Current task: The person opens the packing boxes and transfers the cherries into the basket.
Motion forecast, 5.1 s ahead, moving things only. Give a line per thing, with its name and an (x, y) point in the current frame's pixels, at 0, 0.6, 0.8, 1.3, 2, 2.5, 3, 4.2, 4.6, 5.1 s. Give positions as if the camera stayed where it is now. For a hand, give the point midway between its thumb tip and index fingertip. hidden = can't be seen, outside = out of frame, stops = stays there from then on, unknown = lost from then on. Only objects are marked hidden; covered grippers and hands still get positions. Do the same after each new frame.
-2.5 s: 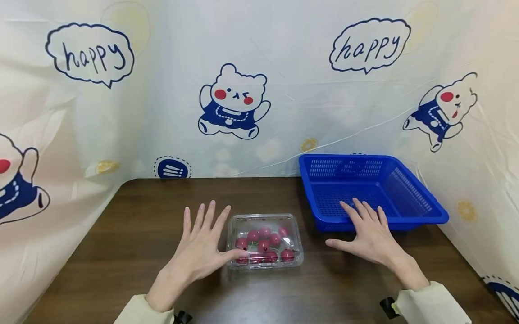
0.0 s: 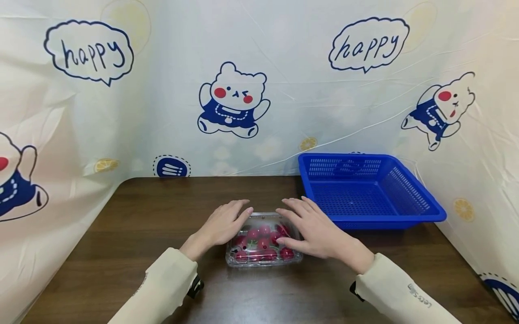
left hand: (242, 205) (251, 213) (251, 216) (251, 219) (246, 220) (242, 222) (242, 225) (241, 241) (242, 243) (244, 247)
right hand: (270, 226) (259, 242) (258, 243) (258, 244) (260, 243) (262, 241) (265, 238) (267, 230) stops

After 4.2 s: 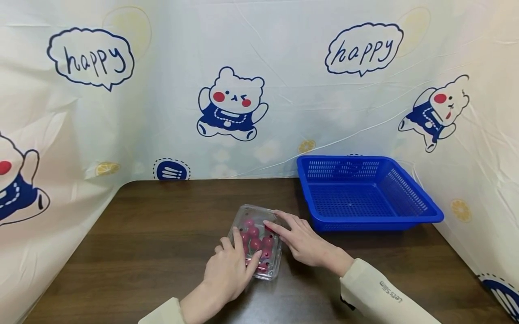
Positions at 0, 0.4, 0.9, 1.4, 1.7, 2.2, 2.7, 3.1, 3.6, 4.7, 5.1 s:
left hand: (240, 242) (241, 244) (242, 248) (245, 249) (246, 244) (259, 244) stops
right hand: (265, 232) (265, 231) (266, 228) (264, 229) (265, 229) (268, 225) (271, 236) (280, 239) (276, 246) (279, 250) (279, 252)

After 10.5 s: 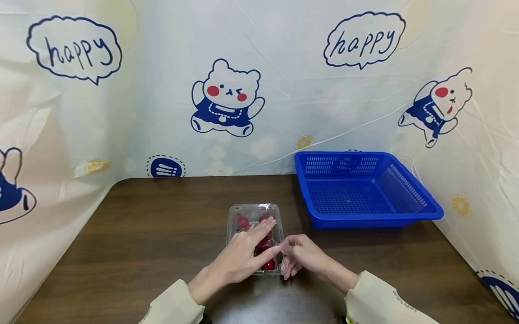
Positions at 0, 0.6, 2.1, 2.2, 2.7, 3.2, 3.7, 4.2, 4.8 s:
left hand: (270, 235) (256, 223) (244, 228) (242, 228) (233, 227) (222, 224) (214, 222) (195, 209) (187, 220)

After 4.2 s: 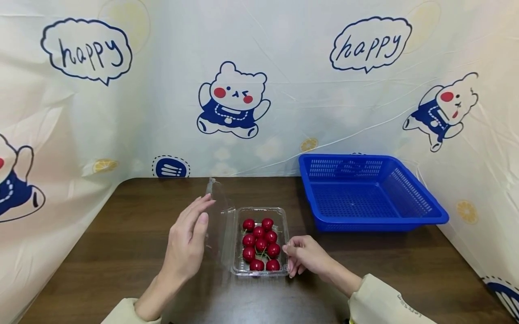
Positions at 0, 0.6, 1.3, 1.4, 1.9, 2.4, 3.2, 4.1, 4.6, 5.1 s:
clear plastic clamshell cherry box: (254, 240) (249, 241) (245, 241) stops
left hand: (202, 209) (193, 220) (198, 241) (198, 242) (200, 244) (204, 244) (227, 236) (225, 242) stops
right hand: (278, 255) (277, 255) (278, 256) (277, 256) (277, 256) (277, 256) (277, 256) (279, 255) (279, 246) (273, 236)

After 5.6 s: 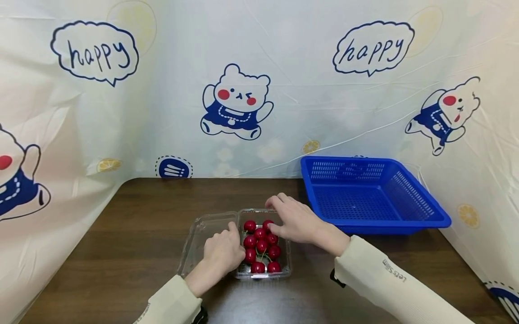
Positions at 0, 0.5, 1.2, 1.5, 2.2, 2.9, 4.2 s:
red cherry: (261, 246) (261, 246) (261, 246) (260, 245) (258, 246) (260, 247) (267, 227)
right hand: (259, 217) (257, 205) (250, 234) (251, 242) (251, 253) (253, 253) (258, 230)

